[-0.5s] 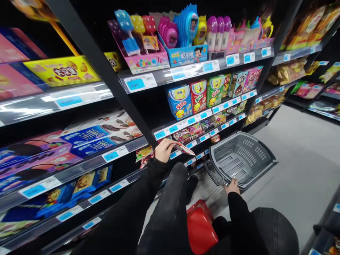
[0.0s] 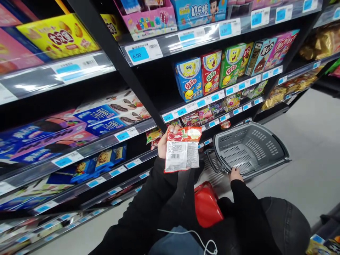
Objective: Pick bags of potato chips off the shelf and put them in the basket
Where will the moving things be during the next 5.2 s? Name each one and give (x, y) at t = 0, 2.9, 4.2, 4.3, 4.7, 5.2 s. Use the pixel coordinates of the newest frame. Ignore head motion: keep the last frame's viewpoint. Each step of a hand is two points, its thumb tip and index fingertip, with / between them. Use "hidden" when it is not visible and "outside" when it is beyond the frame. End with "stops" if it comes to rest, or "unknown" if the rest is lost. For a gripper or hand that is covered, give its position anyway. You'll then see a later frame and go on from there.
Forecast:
red and white candy packet: (182, 149) hidden (175, 123) stops
small yellow Lay's chip bag: hidden hidden (263, 198) (254, 180) (246, 168) (243, 169)
left hand: (174, 128)/(170, 133) (237, 193)/(233, 184) (241, 191)/(250, 169) (238, 186)/(241, 157) (235, 171)/(237, 158) (233, 164)/(233, 161)

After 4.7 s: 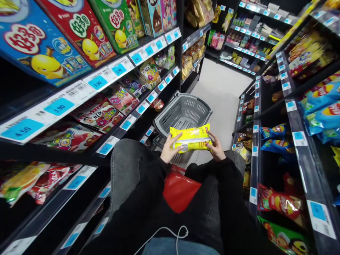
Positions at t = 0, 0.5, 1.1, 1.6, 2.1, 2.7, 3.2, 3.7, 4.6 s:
small yellow Lay's chip bag: (191, 138) (189, 140) (188, 142) (189, 149) (192, 155) (190, 155) (194, 150) (197, 143) (197, 140)
left hand: (184, 146)/(181, 135) (180, 142)/(179, 139) (178, 139)/(175, 142) (179, 145)/(177, 148) (185, 151)/(186, 150) (183, 148)/(182, 151) (182, 149)/(183, 150) (184, 148)/(180, 139) (177, 139)/(176, 138)
right hand: (206, 144)/(208, 131) (204, 144)/(204, 138) (202, 141)/(202, 144) (204, 145)/(206, 148) (204, 147)/(206, 150) (201, 148)/(204, 151) (208, 145)/(208, 144) (215, 141)/(215, 137) (215, 138)/(217, 141)

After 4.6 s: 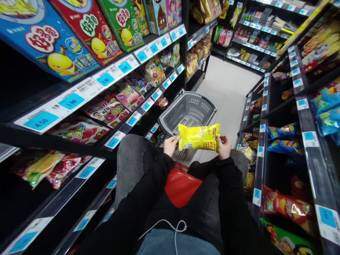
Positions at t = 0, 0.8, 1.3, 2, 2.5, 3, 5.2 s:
gray plastic shopping basket: (188, 115) (189, 116) (192, 124) (196, 122) (202, 122) hidden (202, 114)
small yellow Lay's chip bag: (199, 137) (214, 132) (205, 139) (203, 141) (208, 138) (196, 149) (200, 138)
left hand: (180, 136)/(179, 135) (193, 149)/(194, 144) (193, 157)/(191, 152) (179, 144)/(172, 140) (187, 141)/(185, 140) unknown
right hand: (218, 135)/(219, 139) (226, 132)/(226, 137) (213, 135)/(214, 135) (206, 133)/(207, 135) (212, 130)/(213, 130) (245, 154)/(238, 155) (222, 115)/(224, 117)

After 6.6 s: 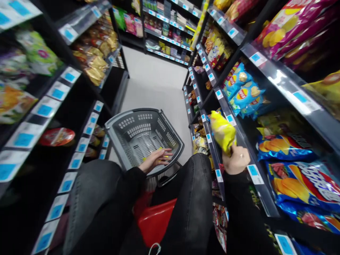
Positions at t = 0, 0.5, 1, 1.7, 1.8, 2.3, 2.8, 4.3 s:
small yellow Lay's chip bag: (223, 132) (176, 169) (179, 149) (173, 149) (172, 149) (171, 152) (171, 154) (171, 157)
left hand: (165, 150)/(172, 150) (144, 156)/(160, 145) (156, 155)/(156, 135) (160, 152)/(161, 145) (159, 151)/(160, 146) (157, 150)/(159, 150) (156, 150)/(156, 152) (161, 154)/(160, 156)
right hand: (225, 149)/(228, 145) (192, 178)/(187, 189) (200, 157)/(200, 145) (188, 153)/(190, 151) (188, 153)/(189, 151) (187, 156)/(189, 153) (187, 153)/(188, 154) (183, 153)/(186, 157)

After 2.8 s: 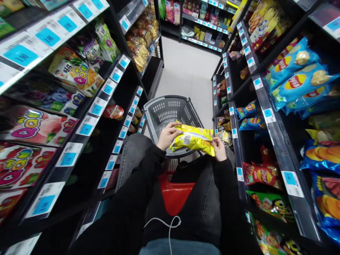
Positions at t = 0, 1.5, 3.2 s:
left hand: (182, 131)/(182, 134) (186, 137)/(184, 138) (185, 143)/(185, 136)

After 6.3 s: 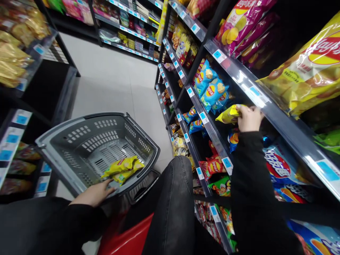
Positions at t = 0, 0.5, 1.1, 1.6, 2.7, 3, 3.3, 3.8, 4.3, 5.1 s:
small yellow Lay's chip bag: (229, 115) (144, 177) (137, 168) (135, 168) (140, 174) (139, 177) (139, 181) (140, 176) (143, 176) (149, 177)
left hand: (114, 184)/(115, 181) (106, 193)/(119, 158) (122, 184)/(119, 162) (120, 176)/(119, 165) (128, 178)/(132, 174) (132, 177)/(133, 179) (132, 175)/(133, 179) (125, 178)/(126, 180) (125, 178)/(126, 177) (130, 179)/(128, 177)
right hand: (239, 118)/(236, 113) (165, 178)/(166, 181) (157, 166)/(158, 154) (157, 165)/(158, 161) (154, 168)/(158, 168) (152, 170)/(156, 169) (154, 167)/(157, 168) (158, 165)/(161, 166) (160, 164)/(162, 165) (165, 161)/(166, 161)

